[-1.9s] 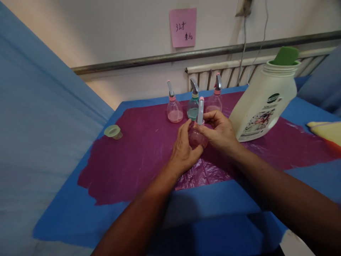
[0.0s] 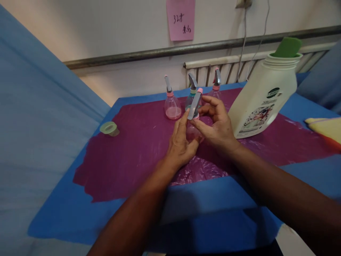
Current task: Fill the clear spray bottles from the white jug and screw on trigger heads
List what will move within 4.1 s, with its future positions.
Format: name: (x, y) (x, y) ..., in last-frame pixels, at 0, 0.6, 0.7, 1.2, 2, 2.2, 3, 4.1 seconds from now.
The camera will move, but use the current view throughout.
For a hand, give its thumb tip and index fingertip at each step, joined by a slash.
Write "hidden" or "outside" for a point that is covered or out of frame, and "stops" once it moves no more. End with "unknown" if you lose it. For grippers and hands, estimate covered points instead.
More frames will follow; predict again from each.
left hand: (198, 137)/(190, 111) (197, 138)/(192, 111) (196, 138)/(191, 111) (197, 138)/(191, 111) (197, 138)/(191, 111) (197, 137)/(191, 111) (197, 139)/(189, 112) (180, 138)/(173, 108)
right hand: (190, 121)/(200, 99) (193, 120)/(200, 108) (193, 120)/(199, 107) (194, 121)/(198, 104) (193, 120)/(199, 103) (193, 120)/(200, 108) (194, 122)/(198, 112) (209, 132)/(203, 100)

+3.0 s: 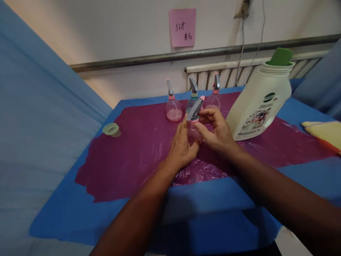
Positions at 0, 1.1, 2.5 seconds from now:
left hand: (197, 140)/(190, 114) (181, 139)/(175, 111) (180, 142)/(173, 112)
right hand: (195, 124)/(199, 114) (209, 134)/(204, 103) (206, 131)/(204, 105)

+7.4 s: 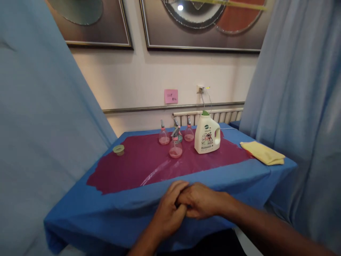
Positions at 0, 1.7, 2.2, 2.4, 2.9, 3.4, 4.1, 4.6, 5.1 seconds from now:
right hand: (184, 215)/(182, 212) (182, 151)/(179, 146) (182, 151)/(180, 145) (182, 151)/(180, 145) (181, 153)/(179, 142) (178, 156)/(176, 144) (179, 155)/(176, 144) (179, 154)/(177, 143) (183, 150)/(181, 145)

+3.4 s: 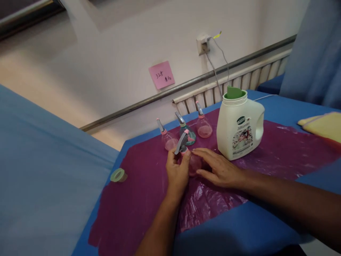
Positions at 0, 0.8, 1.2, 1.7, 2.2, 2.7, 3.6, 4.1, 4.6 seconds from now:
left hand: (189, 151)/(184, 150) (187, 153)/(186, 150) (191, 158)/(188, 149) (200, 166)/(189, 149) unknown
right hand: (199, 171)/(191, 153) (199, 169)/(191, 153) (200, 168)/(192, 152) (203, 162)/(198, 155) (204, 163)/(200, 156) (187, 156)/(198, 152) (187, 152)/(193, 149) (190, 155)/(192, 146) (189, 156)/(192, 138)

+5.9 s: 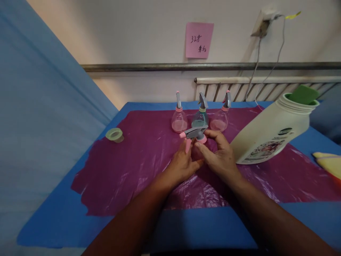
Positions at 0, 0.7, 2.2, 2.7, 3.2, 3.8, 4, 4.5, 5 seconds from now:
clear pink spray bottle: (197, 152) (200, 150) (208, 153) (204, 153) (200, 149) (198, 148) (198, 148) (196, 143) (188, 135)
grey and pink trigger head: (194, 135) (235, 116) (118, 178) (119, 168) stops
white jug with green spout: (273, 130) (273, 130) (273, 130) (273, 130) (273, 130) (271, 132) (276, 130) (265, 129) (256, 130)
left hand: (206, 160)/(200, 138) (211, 164)/(202, 137) (214, 168)/(203, 139) (207, 164)/(197, 137) (201, 159)/(196, 138) (199, 157)/(193, 135) (200, 157)/(193, 136) (198, 152)/(191, 131) (192, 142)/(182, 124)
right hand: (198, 144)/(202, 132) (225, 127)/(235, 122) (122, 177)/(112, 175) unknown

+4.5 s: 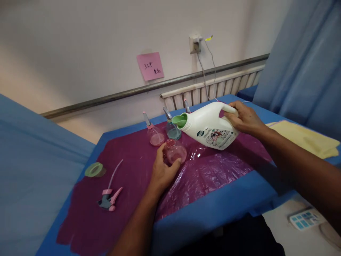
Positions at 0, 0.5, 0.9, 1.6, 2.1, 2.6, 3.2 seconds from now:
clear pink spray bottle: (175, 151) (164, 148) (160, 152) (156, 149) (156, 148) (157, 147) (158, 144)
white jug with green spout: (209, 127) (208, 128) (207, 129) (206, 130) stops
left hand: (178, 159)/(167, 143) (169, 153)/(157, 140) (164, 159)/(153, 142) (158, 160)/(150, 142) (153, 159)/(152, 140) (150, 159)/(154, 140) (149, 156)/(156, 137)
right hand: (225, 115)/(225, 111) (216, 114)/(219, 113) (211, 116)/(218, 114) (211, 117)/(216, 114) (209, 117)/(214, 116) stops

